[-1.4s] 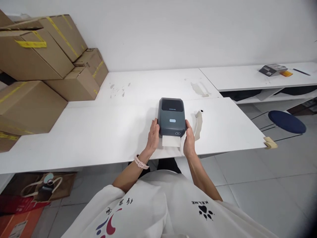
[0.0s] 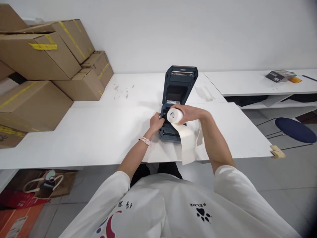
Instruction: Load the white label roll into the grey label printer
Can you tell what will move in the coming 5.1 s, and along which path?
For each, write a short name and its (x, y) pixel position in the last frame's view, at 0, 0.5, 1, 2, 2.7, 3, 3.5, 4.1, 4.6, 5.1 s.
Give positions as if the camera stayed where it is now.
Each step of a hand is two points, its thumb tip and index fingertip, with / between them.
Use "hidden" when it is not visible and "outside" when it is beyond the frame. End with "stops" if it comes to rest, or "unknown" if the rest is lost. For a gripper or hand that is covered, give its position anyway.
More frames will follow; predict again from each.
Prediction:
grey label printer: (173, 111) (174, 113) (174, 112) (175, 112) (174, 111) (174, 111) (173, 111) (174, 112) (174, 116) (174, 121)
large white label roll: (175, 116) (193, 110) (193, 112) stops
small white label roll: (203, 117) (203, 117) (203, 117) (170, 119) (171, 120) (171, 119) (172, 120) (172, 120) (172, 120) hidden
left hand: (163, 120)/(162, 116) (162, 119)/(162, 115) (162, 119)/(162, 115) (163, 120)/(162, 115) (168, 118)/(162, 115) (168, 118)/(162, 115) (168, 118)/(162, 115) (170, 126)/(163, 120) (166, 131)/(162, 123) (171, 126)/(166, 121)
right hand: (178, 124)/(170, 111) (193, 115)/(191, 105) (204, 120)/(201, 114) (171, 129)/(166, 128) (171, 139)/(169, 134) (172, 138)/(172, 136) (167, 141)/(173, 137) (185, 131)/(183, 123) (211, 84)/(193, 79) (180, 127)/(187, 119)

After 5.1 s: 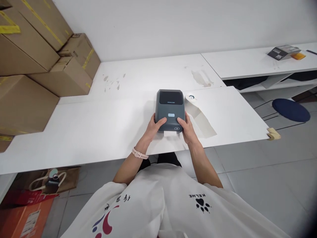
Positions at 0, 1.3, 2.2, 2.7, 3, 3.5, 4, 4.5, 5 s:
grey label printer: (170, 111) (171, 110) (170, 101) (170, 102) (170, 101) stops
large white label roll: (191, 100) (191, 100) (191, 100) (191, 100) (191, 100) (191, 100) (196, 91) (169, 104) (168, 106)
small white label roll: hidden hidden (168, 109) (232, 106) (225, 116) (199, 107) stops
left hand: (167, 117)/(162, 112) (147, 125)/(151, 132) (158, 110)/(156, 99) stops
right hand: (177, 117)/(184, 108) (186, 114)/(188, 104) (171, 108)/(165, 108) (228, 115)/(219, 106) (221, 120)/(221, 114) (204, 107)/(200, 95) (194, 96)/(192, 88) (169, 112)/(163, 101) (164, 120)/(160, 112)

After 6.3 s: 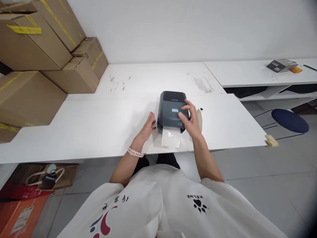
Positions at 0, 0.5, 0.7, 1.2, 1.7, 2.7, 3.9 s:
grey label printer: (173, 110) (173, 112) (173, 112) (173, 112) (173, 112) (173, 112) (173, 102)
right hand: (183, 110)/(183, 104) (180, 119)/(181, 113) (179, 120)/(184, 114) (179, 120)/(186, 115) (174, 115)/(187, 100) (189, 121)/(188, 112) (170, 115)/(165, 103)

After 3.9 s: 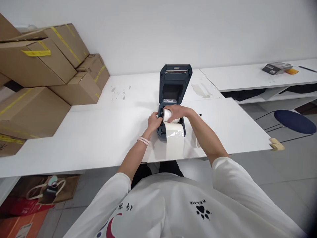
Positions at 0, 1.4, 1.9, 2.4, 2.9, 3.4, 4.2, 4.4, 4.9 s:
grey label printer: (172, 109) (171, 111) (171, 110) (171, 110) (171, 109) (171, 110) (172, 119) stops
large white label roll: (170, 116) hidden (191, 106) stops
small white label roll: (200, 115) (191, 102) (168, 117) stops
left hand: (161, 119)/(160, 114) (160, 119)/(160, 114) (161, 119)/(160, 114) (165, 117)/(158, 111) (166, 117)/(161, 112) (170, 134)/(159, 121) (165, 125)/(161, 120) (168, 127)/(163, 122) (168, 140)/(166, 146)
right hand: (169, 122)/(164, 111) (189, 110)/(183, 104) (169, 121)/(165, 118) (164, 144)/(164, 130) (166, 141)/(166, 132) (191, 112)/(189, 98) (179, 124)/(186, 113) (178, 125)/(184, 116) (179, 126)/(184, 116)

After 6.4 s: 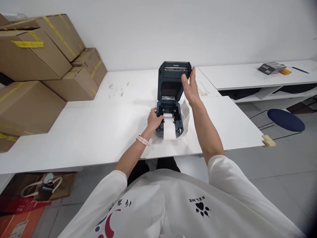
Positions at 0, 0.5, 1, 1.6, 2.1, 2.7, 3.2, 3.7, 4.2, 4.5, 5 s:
grey label printer: (169, 108) (170, 107) (170, 108) (169, 107) (169, 108) (169, 107) (169, 107) (169, 107) (169, 113) (170, 116) (170, 117)
large white label roll: (189, 103) (189, 103) (189, 103) (190, 103) (179, 107) (168, 112) (168, 114) (168, 114) (168, 114) hidden hidden
small white label roll: (168, 116) (168, 116) (209, 117) (198, 118) stops
left hand: (164, 117)/(157, 108) (158, 117)/(158, 106) (156, 116)/(157, 107) (156, 116)/(157, 106) (157, 116)/(156, 106) (157, 116)/(155, 106) (157, 115)/(157, 107) (167, 124)/(157, 115) (150, 115)/(154, 115) unknown
right hand: (184, 77)/(191, 63) (168, 116)/(163, 116) (206, 123)/(203, 117) (193, 108)/(193, 97) unknown

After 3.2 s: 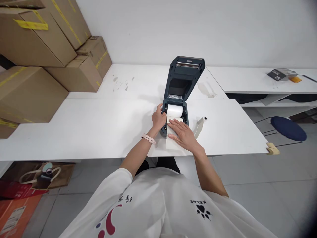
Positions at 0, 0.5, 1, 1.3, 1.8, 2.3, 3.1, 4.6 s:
grey label printer: (176, 106) (176, 106) (178, 112) (177, 115) (176, 116) (175, 115) (177, 116) (177, 106)
large white label roll: (175, 112) (175, 112) (175, 112) hidden hidden hidden hidden (192, 106)
left hand: (163, 114)/(163, 105) (173, 124)/(163, 113) (156, 112)/(160, 112) unknown
right hand: (168, 135)/(166, 124) (205, 84)/(203, 78) (207, 102)/(190, 97) (186, 123)/(192, 113) (184, 125)/(189, 119) (184, 125)/(189, 119) (192, 118)/(192, 110) (192, 114)/(185, 97)

